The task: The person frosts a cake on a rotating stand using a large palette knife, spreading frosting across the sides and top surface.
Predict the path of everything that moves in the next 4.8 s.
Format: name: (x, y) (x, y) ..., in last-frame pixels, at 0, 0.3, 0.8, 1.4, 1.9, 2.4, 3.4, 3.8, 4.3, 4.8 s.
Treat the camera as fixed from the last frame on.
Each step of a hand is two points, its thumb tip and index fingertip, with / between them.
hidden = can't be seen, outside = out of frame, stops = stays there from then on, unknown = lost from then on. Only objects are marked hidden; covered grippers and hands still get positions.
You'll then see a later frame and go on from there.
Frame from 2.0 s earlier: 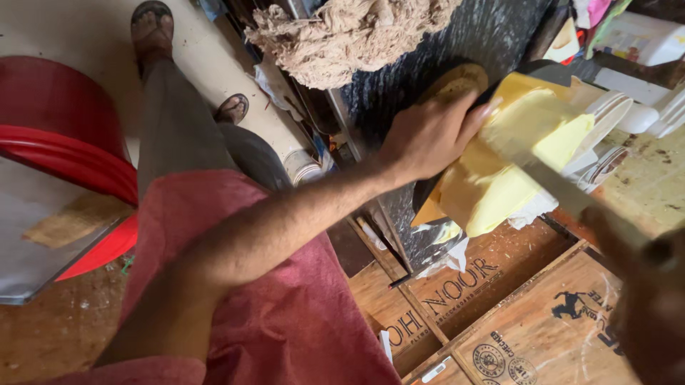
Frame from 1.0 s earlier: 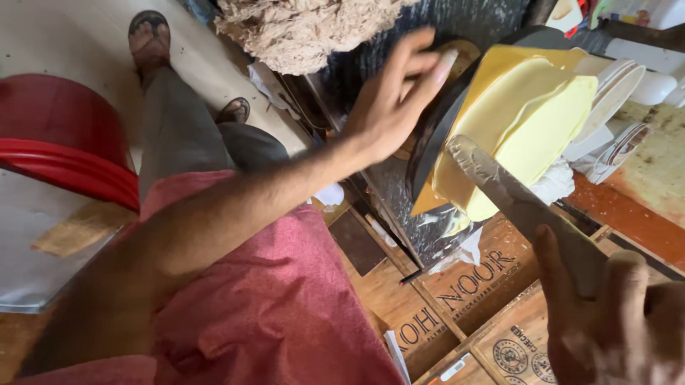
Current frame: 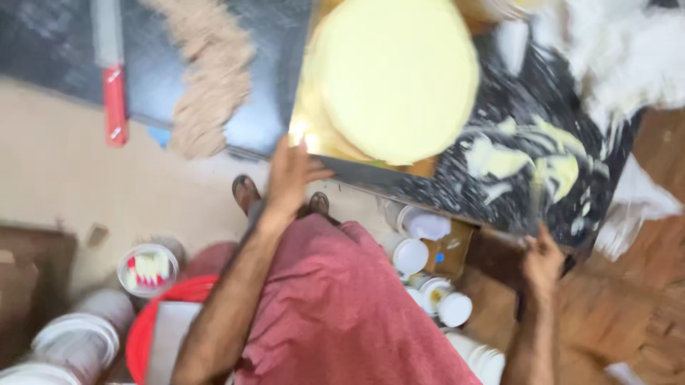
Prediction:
yellow frosted cake on gold board: (392, 77) (363, 79) (343, 80) (367, 87) (445, 92) (413, 93) (460, 107) (408, 102) (424, 100) (420, 111)
dark round cake turntable: (380, 102) (357, 105) (351, 102) (369, 112) (407, 113) (371, 94) (425, 114) (401, 120) (428, 122) (422, 130)
large palette knife with blue handle: (537, 209) (490, 216) (552, 208) (517, 227) (661, 201) (427, 76) (650, 183) (503, 246) (476, 203) (544, 198)
left hand: (302, 143)/(305, 134) (300, 159)/(300, 150) (303, 172)/(292, 152) (322, 168)/(316, 153) (371, 166)/(364, 143) (375, 160)/(355, 133) (369, 123)/(363, 105) (335, 146)/(324, 122) (384, 180)/(365, 141) (366, 185)/(370, 166)
right hand: (530, 238)/(541, 219) (492, 247)/(498, 227) (541, 242)/(550, 235) (522, 260)/(523, 243) (678, 258)/(678, 213) (494, 104)/(450, 77) (637, 242)/(647, 240) (487, 294)/(510, 269) (466, 251)/(482, 241) (529, 226)/(537, 221)

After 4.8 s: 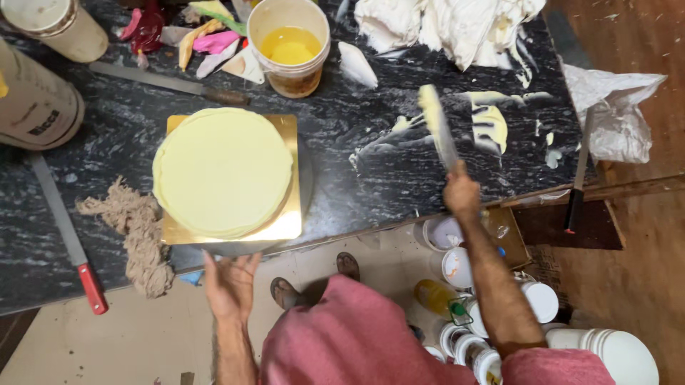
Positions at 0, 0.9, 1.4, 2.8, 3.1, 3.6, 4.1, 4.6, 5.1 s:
yellow frosted cake on gold board: (225, 174) (218, 182) (209, 177) (226, 177) (222, 179) (228, 179) stops
dark round cake turntable: (241, 184) (234, 194) (224, 191) (226, 190) (222, 193) (227, 193) (230, 198) (228, 194) (235, 195)
large palette knife with blue handle: (444, 144) (427, 179) (432, 163) (329, 146) (345, 135) (294, 161) (262, 203) (253, 211) (252, 221)
left hand: (212, 254)/(223, 235) (188, 256)/(192, 242) (183, 254)/(185, 242) (197, 256)/(201, 248) (199, 261)/(202, 252) (205, 272)/(179, 252) (247, 282)/(230, 259) (255, 285)/(242, 262) (268, 288)/(254, 264)
right hand: (451, 176)/(458, 166) (440, 222)/(441, 206) (430, 203)/(435, 191) (305, 214)/(319, 195) (348, 190)/(345, 195) (327, 205)/(319, 179) (306, 242)/(292, 217) (302, 246)/(286, 222) (303, 255)/(288, 232)

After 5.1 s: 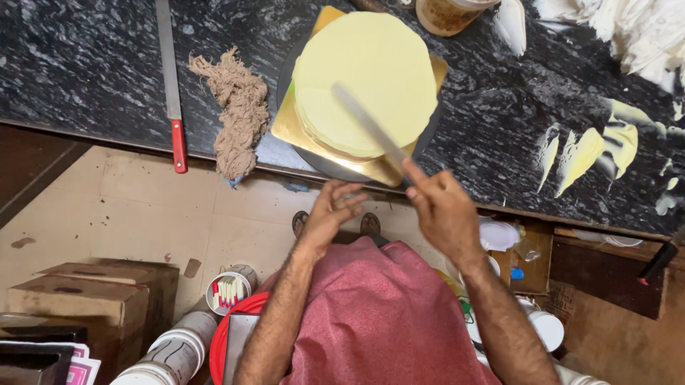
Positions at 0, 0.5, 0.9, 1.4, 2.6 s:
large palette knife with blue handle: (380, 137) (384, 136) (388, 145) (413, 134) (401, 139)
left hand: (353, 207)/(343, 179) (352, 209)/(348, 175) (275, 147)/(290, 138) (301, 138)/(311, 140) (369, 213)/(373, 183)
right hand: (414, 192)/(411, 163) (415, 191)/(414, 161) (421, 200)/(419, 172) (433, 192)/(431, 162) (420, 198)/(419, 167)

